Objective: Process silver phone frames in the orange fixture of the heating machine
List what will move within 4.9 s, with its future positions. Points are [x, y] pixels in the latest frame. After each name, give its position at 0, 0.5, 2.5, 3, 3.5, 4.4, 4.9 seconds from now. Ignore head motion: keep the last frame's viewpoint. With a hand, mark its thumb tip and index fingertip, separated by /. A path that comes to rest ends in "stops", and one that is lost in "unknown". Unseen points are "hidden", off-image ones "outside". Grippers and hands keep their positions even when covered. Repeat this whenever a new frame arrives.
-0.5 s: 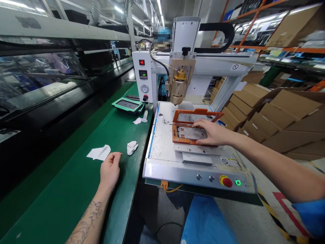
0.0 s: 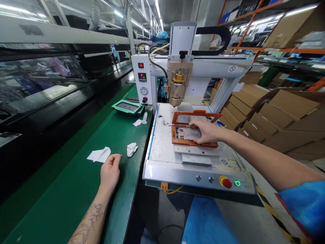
silver phone frame: [192, 134] [199, 139] [61, 154] stops
silver phone frame: hidden hidden outside [191, 137] [191, 135] [194, 135] [194, 135]
crumpled white cloth: [132, 149] [132, 149] [132, 149] [132, 149] [132, 149] [132, 150] [173, 110]
left hand: [119, 155]/[122, 158] [120, 155]/[122, 157] outside unknown
right hand: [195, 140]/[191, 128] [210, 147]/[214, 146] outside [200, 147]/[189, 131] [194, 143]/[190, 139] [238, 181]/[235, 175] unknown

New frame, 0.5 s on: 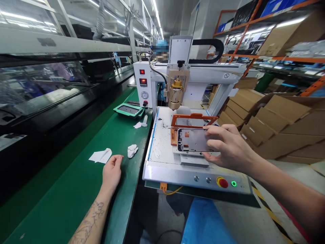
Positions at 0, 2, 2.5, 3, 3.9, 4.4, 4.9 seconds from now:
silver phone frame: [196, 140] [62, 155] stops
silver phone frame: hidden outside [189, 139] [189, 137] [192, 138] stops
crumpled white cloth: [133, 150] [133, 150] [133, 150] [133, 150] [133, 151] [172, 114] [160, 121]
left hand: [121, 156]/[123, 158] outside unknown
right hand: [205, 148]/[209, 146] outside [197, 149]/[187, 133] [191, 145]/[188, 141] [233, 181]/[230, 174] unknown

